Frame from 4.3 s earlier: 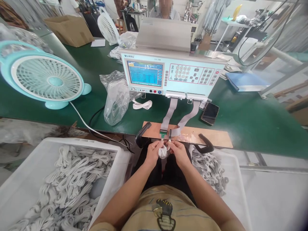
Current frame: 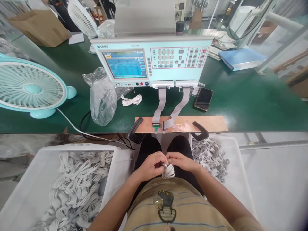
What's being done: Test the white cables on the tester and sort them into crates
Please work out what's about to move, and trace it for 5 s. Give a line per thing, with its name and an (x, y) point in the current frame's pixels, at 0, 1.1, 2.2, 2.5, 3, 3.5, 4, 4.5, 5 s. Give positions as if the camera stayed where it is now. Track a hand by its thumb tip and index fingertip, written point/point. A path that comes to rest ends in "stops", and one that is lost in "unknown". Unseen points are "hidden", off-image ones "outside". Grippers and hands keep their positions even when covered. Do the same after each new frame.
coiled white cable: (168, 171) (163, 144) (163, 144) (163, 143) (162, 143) (160, 144) (162, 144) (163, 149) hidden
coiled white cable: hidden hidden hidden hidden hidden hidden (112, 159) (154, 160) (161, 163)
left hand: (163, 166)/(169, 166) (158, 138)/(160, 142) (155, 134)/(159, 138) (154, 136)/(158, 141) (103, 156)/(102, 154) (100, 159)/(96, 159) (128, 151)/(124, 146) (158, 136)/(158, 141) (163, 143)/(164, 147)
right hand: (168, 160)/(168, 165) (162, 136)/(162, 138) (162, 135)/(161, 136) (162, 136)/(163, 135) unknown

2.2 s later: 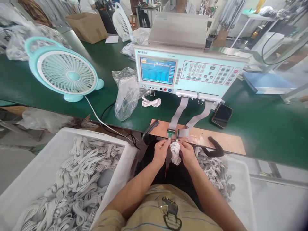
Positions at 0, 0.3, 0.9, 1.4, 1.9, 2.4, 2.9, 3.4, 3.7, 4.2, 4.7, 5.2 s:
coiled white cable: hidden hidden hidden hidden (127, 155) (164, 166) (170, 171) (171, 169) (176, 157) (175, 154) stops
left hand: (169, 141)/(172, 145) (168, 142)/(170, 148) (113, 150)/(113, 148) (110, 152)/(106, 151) (143, 152)/(139, 146) (172, 143)/(170, 148) (174, 151)/(174, 155) (174, 152)/(174, 151) (174, 154)/(175, 152) (171, 146)/(171, 145) (170, 143)/(171, 148) (169, 143)/(170, 149)

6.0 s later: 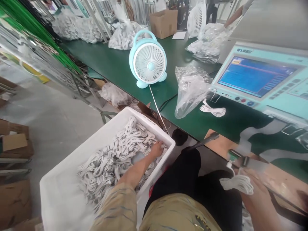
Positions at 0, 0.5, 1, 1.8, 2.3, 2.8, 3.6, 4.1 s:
coiled white cable: (238, 184) (241, 185) (247, 201) hidden hidden hidden hidden hidden
coiled white cable: hidden (183, 164) (227, 206) (234, 197) (242, 204) (236, 189) (239, 187) (238, 183)
left hand: (164, 149)/(164, 144) (188, 153)/(186, 153) (241, 181)/(236, 184) (247, 208)/(241, 199) (249, 195)/(238, 193) (239, 180)/(232, 180) (239, 176)/(241, 179) (238, 171)/(232, 176)
right hand: (243, 173)/(243, 172) (246, 172)/(239, 172) (255, 188)/(251, 196) (233, 201)/(234, 198) (251, 197)/(251, 201) (245, 180)/(245, 185) (249, 177)/(247, 182) (249, 178)/(244, 179)

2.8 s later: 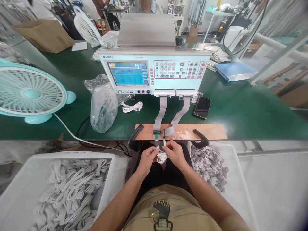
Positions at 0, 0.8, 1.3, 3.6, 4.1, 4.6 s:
coiled white cable: hidden hidden hidden hidden (144, 169) (151, 161)
coiled white cable: hidden hidden hidden hidden (135, 182) (144, 171)
left hand: (160, 149)/(160, 152) (157, 147)/(162, 147) (157, 144)/(157, 150) unknown

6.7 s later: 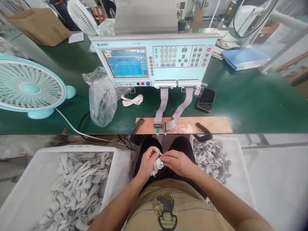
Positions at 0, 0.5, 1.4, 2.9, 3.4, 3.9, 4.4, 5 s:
coiled white cable: (159, 163) (167, 149) (166, 146) (165, 147) hidden hidden hidden hidden
coiled white cable: (154, 171) (157, 162) (154, 155) (156, 153) (159, 167) (163, 158) (165, 166) (166, 151)
left hand: (160, 152)/(160, 154) (163, 146)/(163, 148) (158, 139)/(160, 148) (158, 135)/(159, 141) (157, 142)/(162, 148) (158, 142)/(162, 145) (166, 156)/(164, 158) (162, 144)/(162, 147)
right hand: (165, 164)/(159, 162) (167, 140)/(168, 145) (165, 137)/(165, 140) (164, 136)/(163, 137) (191, 154)/(194, 158) (166, 160)/(165, 159) (166, 155)/(163, 156) (167, 140)/(166, 144)

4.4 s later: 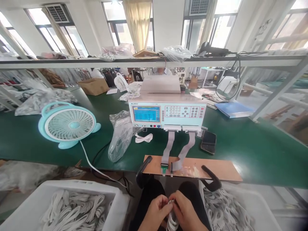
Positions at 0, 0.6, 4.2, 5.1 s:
coiled white cable: (172, 219) (173, 197) (167, 190) (190, 214)
bunch of coiled white cables: hidden hidden (50, 211) (165, 213)
left hand: (173, 205)/(170, 208) (168, 187)/(169, 192) (65, 197)/(64, 191) (171, 202)/(171, 197)
right hand: (173, 204)/(169, 205) (174, 182)/(173, 188) (169, 176)/(168, 178) (186, 200)/(189, 208)

